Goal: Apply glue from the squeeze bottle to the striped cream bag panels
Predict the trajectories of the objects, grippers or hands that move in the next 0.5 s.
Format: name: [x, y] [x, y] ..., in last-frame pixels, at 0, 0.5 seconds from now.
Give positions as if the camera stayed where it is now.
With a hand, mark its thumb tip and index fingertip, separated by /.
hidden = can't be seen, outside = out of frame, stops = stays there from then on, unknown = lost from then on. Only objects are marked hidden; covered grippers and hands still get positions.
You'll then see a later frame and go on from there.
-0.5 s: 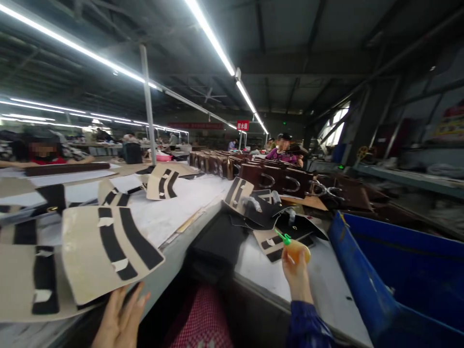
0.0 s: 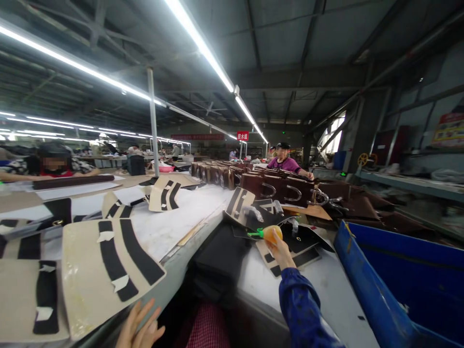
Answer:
glue squeeze bottle with green nozzle: [271, 235] [313, 207]
striped cream bag panel: [291, 237] [280, 224]
right hand: [275, 229]/[272, 230] [318, 195]/[304, 197]

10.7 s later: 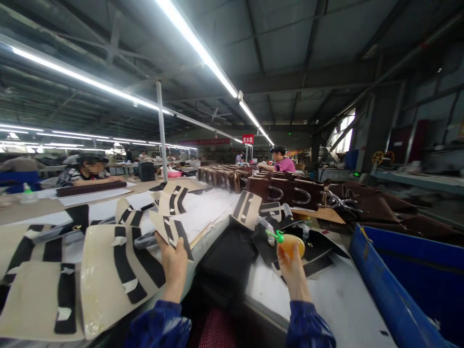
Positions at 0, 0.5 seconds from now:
left hand: [179, 237]/[158, 230] [172, 287]/[166, 272]

